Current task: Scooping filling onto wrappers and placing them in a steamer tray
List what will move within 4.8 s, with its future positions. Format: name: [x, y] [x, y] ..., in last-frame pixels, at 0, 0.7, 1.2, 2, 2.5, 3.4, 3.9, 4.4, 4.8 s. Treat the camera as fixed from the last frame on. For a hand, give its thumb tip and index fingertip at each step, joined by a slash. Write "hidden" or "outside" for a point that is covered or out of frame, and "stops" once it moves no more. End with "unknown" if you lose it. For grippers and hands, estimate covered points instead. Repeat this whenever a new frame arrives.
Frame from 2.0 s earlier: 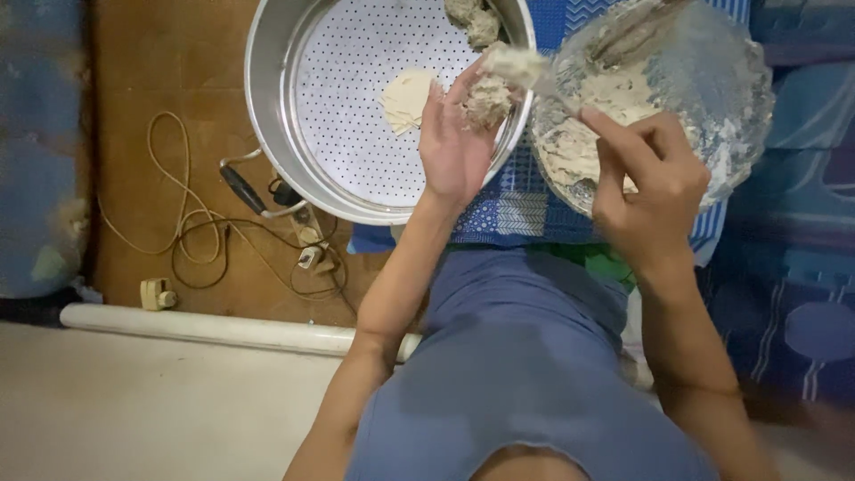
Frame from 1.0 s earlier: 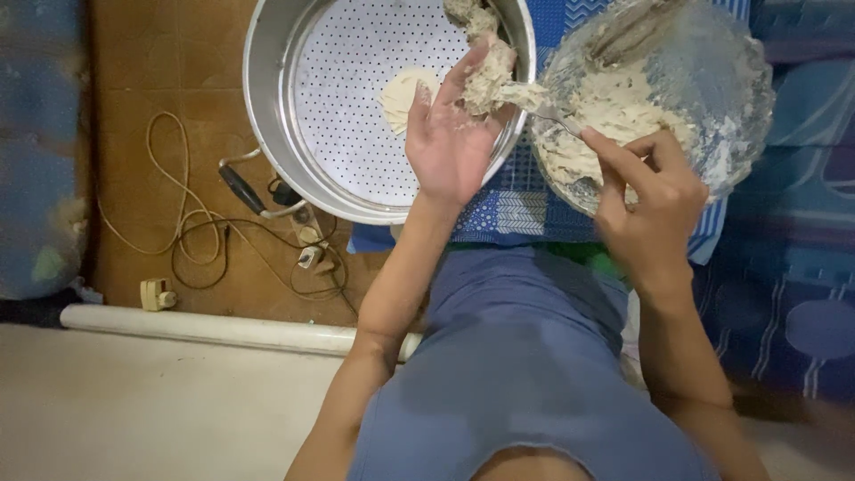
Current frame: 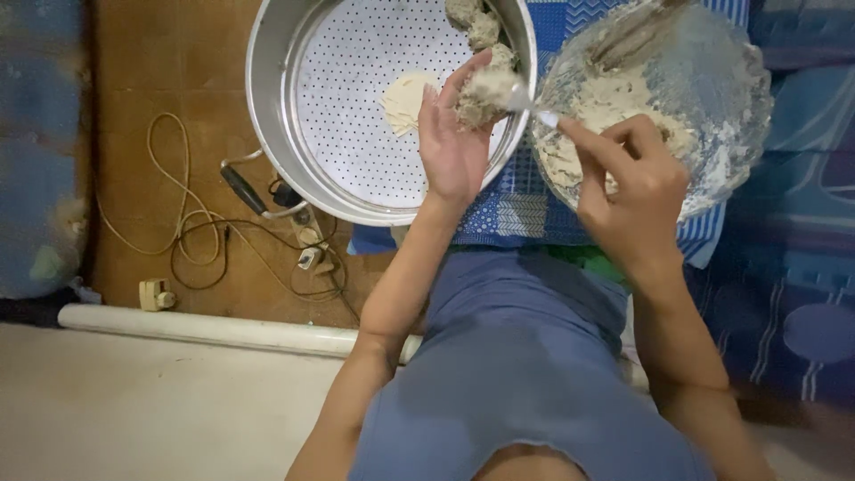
metal fork: [540, 114] [538, 108] [542, 102] [549, 127] [585, 114] [633, 99] [631, 104] [626, 105] [624, 108]
filled dumpling: [481, 102] [480, 94] [479, 100] [479, 78] [477, 94] [478, 127] [472, 121] [474, 123] [479, 125]
left hand: [430, 87]/[484, 56] [429, 86]/[478, 48] [428, 86]/[469, 49] [412, 97]/[453, 31] [434, 85]/[438, 48] [487, 122]/[489, 87] [468, 106]/[468, 115] [473, 136]/[466, 112] [465, 127]/[477, 113]
right hand: [591, 139]/[562, 119] [582, 136]/[558, 117] [588, 134]/[568, 111] [591, 153]/[571, 137] [620, 142]/[603, 121] [668, 133]/[653, 113] [662, 136]/[650, 116] [660, 134]/[646, 116] [656, 137]/[643, 118]

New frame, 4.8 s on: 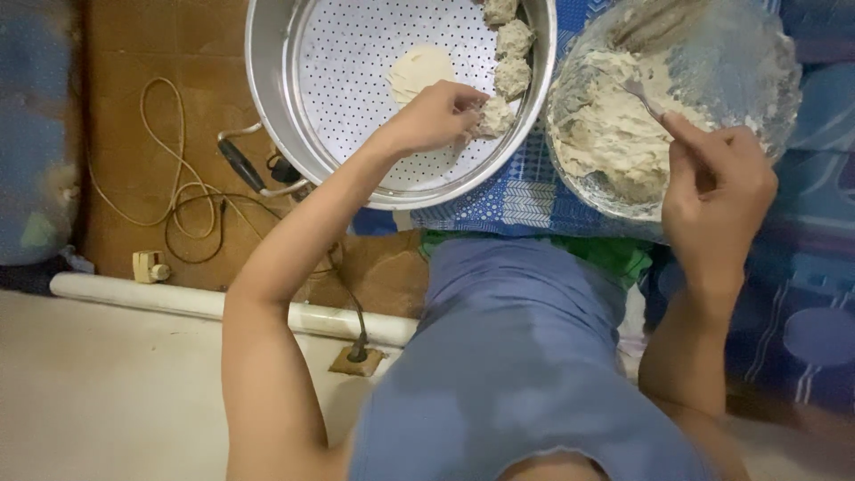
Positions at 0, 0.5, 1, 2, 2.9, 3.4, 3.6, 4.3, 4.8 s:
metal fork: [649, 104] [650, 104] [635, 122] [586, 106] [536, 129] [539, 152] [546, 168] [564, 170] [564, 153]
left hand: [478, 114]/[490, 100] [482, 107]/[488, 65] [365, 45]/outside [422, 117]/outside [385, 94]/outside [400, 145]/outside [426, 164]/outside [489, 135]/outside [504, 112]/outside
right hand: [680, 137]/[669, 117] [683, 138]/[669, 115] [668, 155]/[657, 126] [628, 144]/[609, 118] [585, 168]/[558, 138] [569, 183]/[563, 156] [585, 203]/[574, 171] [613, 205]/[596, 183] [607, 193]/[592, 166]

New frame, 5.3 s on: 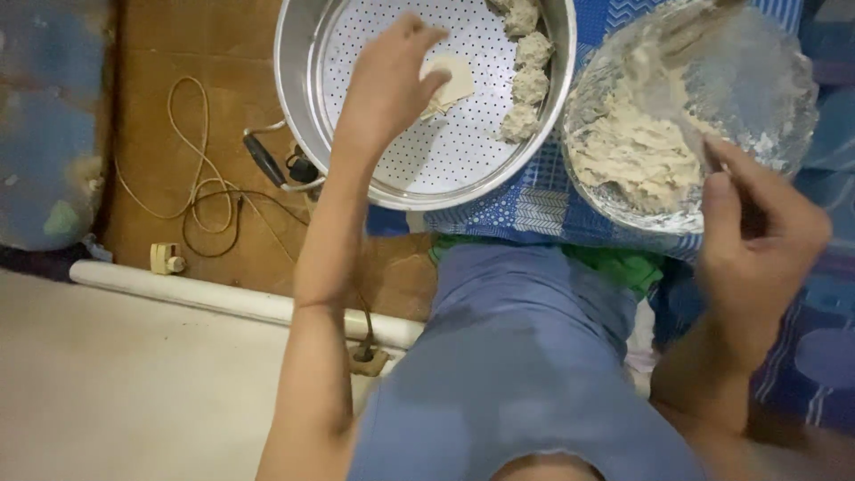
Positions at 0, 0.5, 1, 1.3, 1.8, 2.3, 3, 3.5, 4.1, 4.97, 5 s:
metal fork: [687, 127] [717, 133] [718, 133] [717, 130] [703, 127] [612, 124] [573, 139] [591, 139] [572, 138] [650, 131] [640, 130]
square dumpling wrapper: [452, 79] [456, 79] [455, 72] [451, 75] [435, 61] [525, 77] [532, 106] [522, 106] [521, 103] [483, 69] [485, 72]
left hand: [451, 73]/[446, 34] [445, 85]/[434, 64] [436, 69]/[422, 62] [439, 73]/[413, 81] [431, 57]/[429, 59] [506, 102]/[512, 48] [502, 103]/[525, 83] [496, 102]/[516, 85] [508, 106]/[513, 74] [495, 78]/[477, 22] [495, 81]/[474, 21]
right hand: [718, 177]/[717, 145] [747, 179]/[744, 146] [746, 174]/[738, 146] [743, 169]/[732, 142] [734, 170]/[724, 143] [645, 165]/[631, 147] [618, 163]/[596, 151] [632, 166]/[619, 153] [618, 160]/[595, 147] [672, 160]/[666, 151] [669, 159]/[665, 152]

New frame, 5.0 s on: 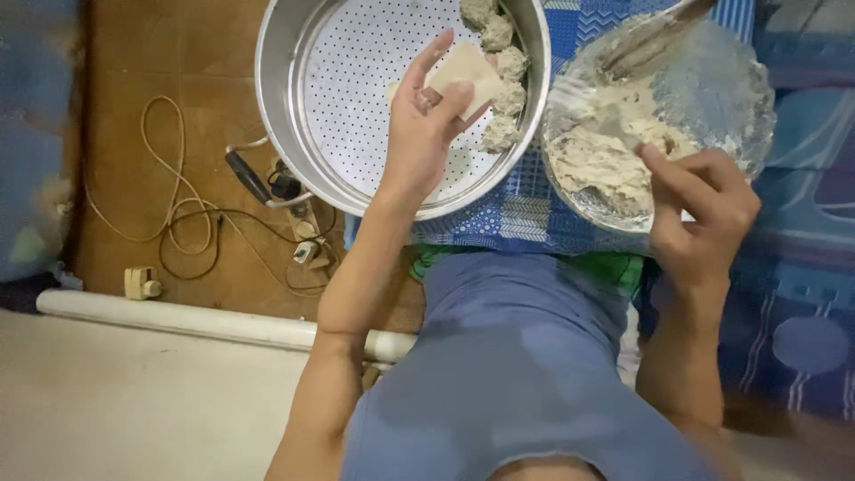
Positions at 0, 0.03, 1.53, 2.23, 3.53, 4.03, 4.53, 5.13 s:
metal fork: [623, 135] [613, 135] [566, 142] [558, 145] [663, 150] [643, 128] [647, 126] [591, 135]
square dumpling wrapper: [466, 79] [469, 82] [494, 113] [501, 112] [498, 120] [500, 130] [497, 134] [520, 111]
left hand: [475, 89]/[455, 37] [476, 91]/[453, 36] [494, 108]/[504, 58] [495, 106]/[512, 73] [498, 120]/[504, 107] [498, 121]/[505, 116] [497, 125]/[510, 107] [511, 104]/[531, 79]
right hand: [645, 162]/[639, 154] [642, 161]/[638, 154] [613, 166]/[590, 156] [611, 174]/[581, 158] [706, 175]/[691, 152] [691, 131]/[687, 129] [656, 116]/[669, 118] [643, 162]/[618, 144]

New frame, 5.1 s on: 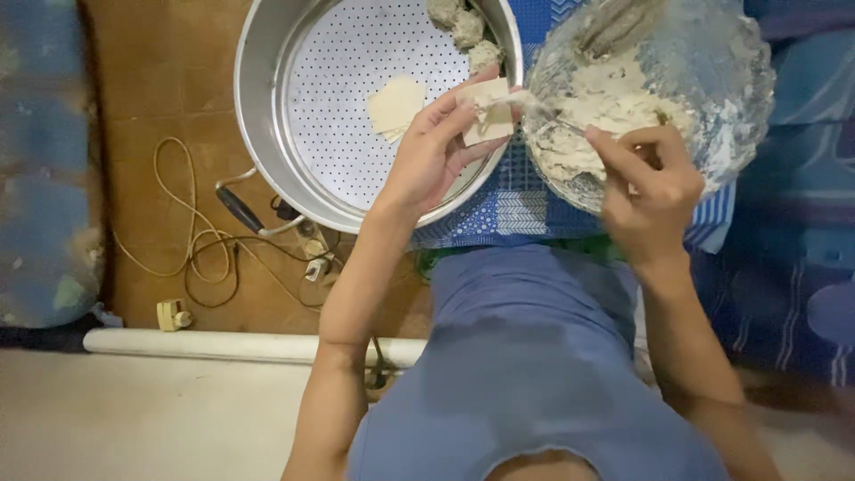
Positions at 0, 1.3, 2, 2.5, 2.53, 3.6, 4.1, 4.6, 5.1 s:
metal fork: [564, 123] [575, 124] [561, 134] [546, 140] [549, 141] [537, 155] [546, 148] [646, 111] [637, 116]
square dumpling wrapper: [486, 110] [461, 95] [462, 94] [464, 104] [467, 104] [468, 109] [476, 106] [463, 118] [473, 130]
left hand: [474, 105]/[493, 75] [463, 97]/[459, 58] [464, 103]/[453, 59] [466, 113]/[463, 62] [465, 112]/[462, 63] [458, 118]/[452, 70] [455, 119]/[459, 76] [439, 124]/[449, 93] [450, 132]/[467, 107]
right hand: [624, 144]/[592, 129] [615, 155]/[606, 138] [606, 158]/[588, 149] [604, 170]/[572, 151] [604, 168]/[575, 152] [585, 175]/[559, 166] [600, 168]/[571, 158] [692, 139]/[675, 118] [662, 100]/[677, 144]

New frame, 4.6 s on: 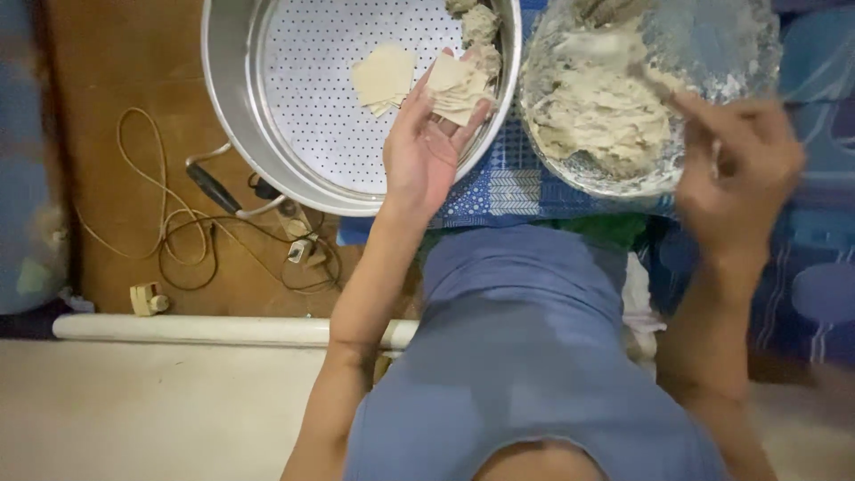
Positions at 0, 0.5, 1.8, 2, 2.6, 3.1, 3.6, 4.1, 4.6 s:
metal fork: [652, 83] [640, 89] [563, 112] [567, 115] [644, 84] [555, 106] [566, 104] [549, 107] [542, 107]
square dumpling wrapper: [457, 88] [468, 102] [484, 138] [487, 135] [461, 95] [476, 104] [482, 97] stops
left hand: [432, 94]/[442, 60] [443, 103]/[462, 77] [473, 102]/[509, 85] [479, 94]/[518, 86] [468, 74]/[473, 42] [474, 83]/[486, 43] [462, 80]/[484, 49] stops
right hand: [698, 115]/[683, 91] [667, 72]/[680, 120] [604, 115]/[591, 108] [601, 117]/[594, 108] [683, 95]/[676, 86] [592, 119]/[582, 109] [615, 116]/[594, 107] [587, 120]/[578, 106] [589, 123]/[567, 106]

